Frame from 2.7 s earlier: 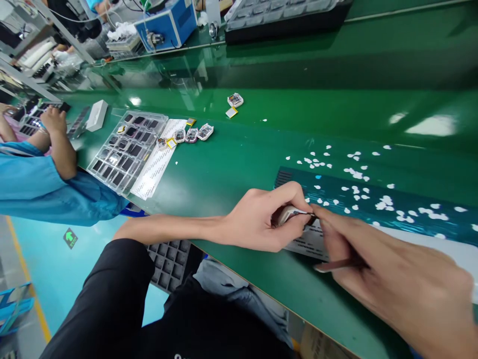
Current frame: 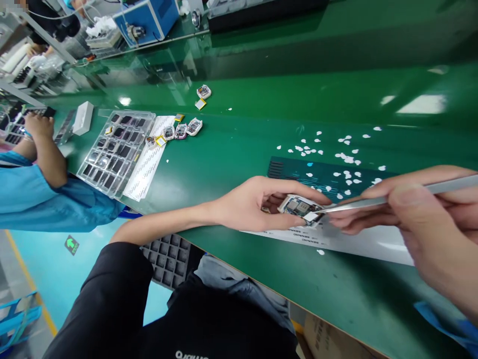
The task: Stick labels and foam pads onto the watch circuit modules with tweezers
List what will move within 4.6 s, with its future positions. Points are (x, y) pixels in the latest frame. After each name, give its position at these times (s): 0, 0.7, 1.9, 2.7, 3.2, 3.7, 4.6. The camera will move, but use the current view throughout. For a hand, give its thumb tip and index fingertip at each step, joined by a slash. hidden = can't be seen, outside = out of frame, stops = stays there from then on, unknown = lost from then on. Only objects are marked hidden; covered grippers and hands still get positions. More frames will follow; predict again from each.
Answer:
metal tweezers: (400, 197) (382, 195) (381, 197) (377, 188) (374, 184) (364, 189) (365, 227)
white watch module with battery: (300, 208) (303, 220) (305, 224) (303, 214) (295, 192) (294, 197) (247, 119)
small white label: (311, 216) (299, 215) (298, 216) hidden hidden hidden hidden
left hand: (307, 224)/(328, 209) (302, 231)/(325, 213) (299, 230)/(331, 222) (301, 213)/(318, 209) (289, 189)/(289, 186) (280, 189)/(286, 189) (244, 119)/(252, 129)
right hand: (387, 184)/(356, 202) (353, 189)/(330, 212) (351, 192)/(332, 210) unknown

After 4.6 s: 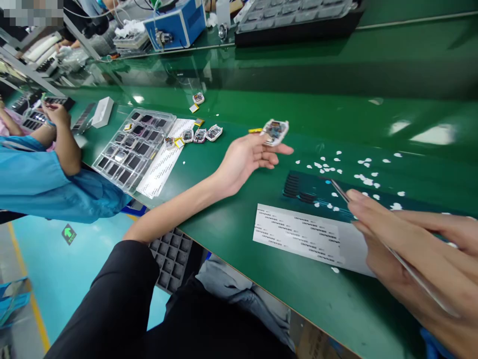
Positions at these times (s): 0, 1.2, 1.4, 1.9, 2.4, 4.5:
metal tweezers: (392, 249) (349, 265) (348, 267) (359, 269) (376, 250) (360, 265)
white watch module with battery: (274, 132) (302, 179) (302, 180) (307, 179) (309, 183) (275, 107)
white watch module with battery: (214, 133) (214, 133) (214, 133) (214, 133) (214, 133) (224, 136)
left hand: (271, 131)/(278, 142) (336, 183)/(285, 183) (339, 185)/(286, 186) (337, 187)/(308, 178) (320, 187)/(311, 172) (219, 142)/(228, 135)
right hand: (368, 239)/(356, 208) (349, 264)/(314, 242) (342, 263)/(311, 245) (337, 252)/(321, 234) (352, 241)/(343, 218) (346, 259)/(338, 245)

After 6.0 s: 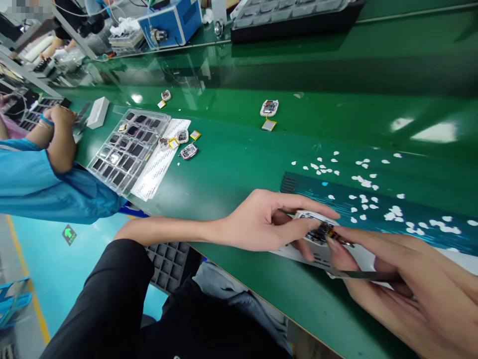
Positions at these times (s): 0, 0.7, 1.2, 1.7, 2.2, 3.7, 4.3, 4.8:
metal tweezers: (366, 275) (366, 263) (344, 274) (338, 273) (331, 271) hidden (401, 236) (383, 229)
white watch module with battery: (317, 228) (306, 221) (311, 239) (307, 234) (311, 229) (319, 256) hidden hidden
left hand: (323, 225)/(344, 223) (318, 216)/(328, 216) (329, 240)/(328, 245) (321, 229)/(322, 226) (322, 236)/(317, 224) (307, 247)/(314, 248) (290, 237)/(308, 243) (289, 237)/(309, 243)
right hand: (332, 250)/(336, 225) (359, 255)/(340, 226) (343, 282)/(338, 249) unknown

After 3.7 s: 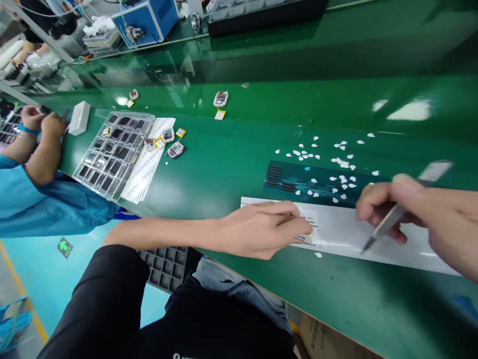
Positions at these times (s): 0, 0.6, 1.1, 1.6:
metal tweezers: hidden (374, 210) (359, 205) (407, 207)
white watch module with battery: (302, 237) hidden hidden (299, 215)
small white label: hidden hidden (324, 244) (330, 227)
left hand: (294, 231)/(301, 231) (279, 224)/(296, 228) (278, 224)/(297, 227) (305, 219)/(318, 220)

